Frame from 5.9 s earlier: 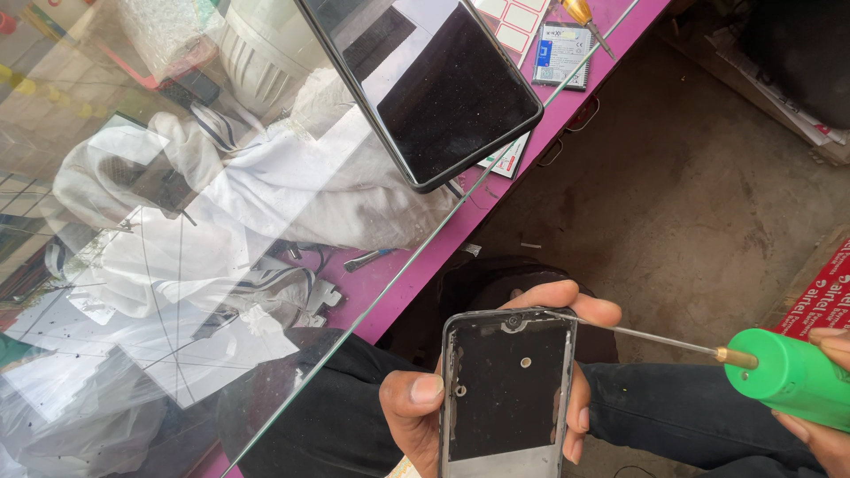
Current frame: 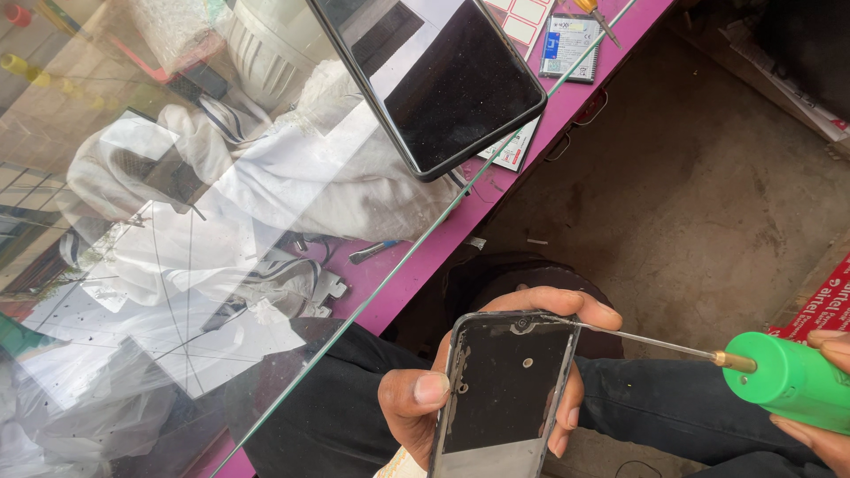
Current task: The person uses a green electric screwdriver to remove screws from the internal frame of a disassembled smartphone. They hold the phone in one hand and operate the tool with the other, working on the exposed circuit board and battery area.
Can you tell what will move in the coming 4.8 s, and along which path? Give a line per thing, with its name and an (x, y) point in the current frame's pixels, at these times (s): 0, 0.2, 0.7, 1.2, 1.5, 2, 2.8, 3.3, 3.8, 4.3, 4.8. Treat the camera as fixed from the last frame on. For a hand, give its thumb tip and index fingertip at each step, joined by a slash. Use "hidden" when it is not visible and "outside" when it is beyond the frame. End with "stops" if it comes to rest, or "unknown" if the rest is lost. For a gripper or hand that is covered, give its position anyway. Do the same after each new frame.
left hand: (425, 378)/(567, 296) (429, 381)/(567, 295) (416, 375)/(563, 293) (426, 377)/(574, 296) (431, 378)/(575, 295) (442, 392)/(585, 298) (454, 395)/(557, 289) (435, 383)/(556, 304) (465, 392)/(560, 295) (469, 389)/(568, 300) (474, 394)/(571, 301)

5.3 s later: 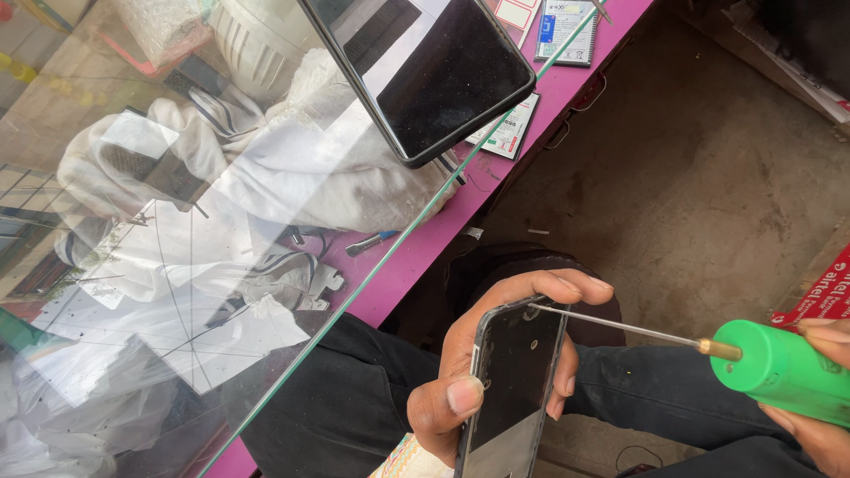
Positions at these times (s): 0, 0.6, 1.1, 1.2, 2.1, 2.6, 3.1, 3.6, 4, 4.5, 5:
disassembled smartphone frame: (513, 400) (502, 395) (500, 395) (500, 395) (501, 393) (499, 394) (496, 393) (499, 394) (496, 394) (496, 396) (504, 400)
left hand: (466, 384)/(570, 289) (439, 377)/(551, 280) (433, 383)/(551, 283) (431, 384)/(553, 284) (430, 381)/(554, 286) (428, 382)/(554, 283) (429, 378)/(553, 282) (433, 383)/(555, 284) (429, 385)/(552, 287) (428, 386)/(552, 286) (431, 378)/(561, 292)
right hand: (755, 386)/(787, 339) (755, 377)/(803, 332) (752, 381)/(778, 344) (753, 382)/(783, 343) (755, 387)/(780, 345) (757, 380)/(789, 340) (771, 379)/(787, 343) (757, 384)/(791, 336) (757, 391)/(767, 365) (755, 385)/(776, 349) (743, 386)/(797, 334)

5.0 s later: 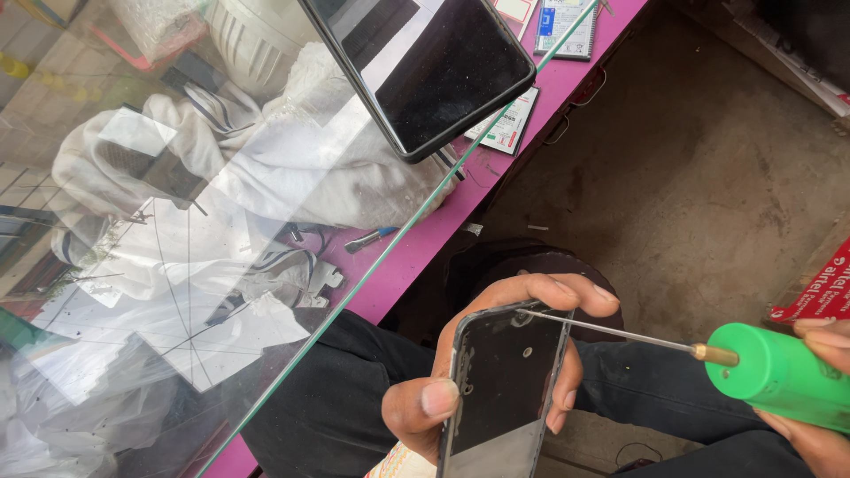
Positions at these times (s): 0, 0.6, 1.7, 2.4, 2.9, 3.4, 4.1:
disassembled smartphone frame: (505, 401) (501, 402) (487, 393) (522, 405) (612, 440) (609, 434) (604, 432)
green electric screwdriver: (765, 368) (763, 364) (790, 365) (845, 340) outside (794, 361) (795, 394)
left hand: (430, 379)/(563, 292) (432, 385)/(557, 290) (401, 350)/(502, 247) (442, 341)/(538, 280) (546, 375)/(642, 335) (580, 377)/(657, 343) (577, 373)/(644, 353)
right hand: (745, 386)/(800, 334) (760, 376)/(818, 334) (762, 371)/(814, 336) (794, 357)/(844, 330) (722, 403)/(753, 346) (720, 407)/(730, 349) (718, 411)/(731, 353)

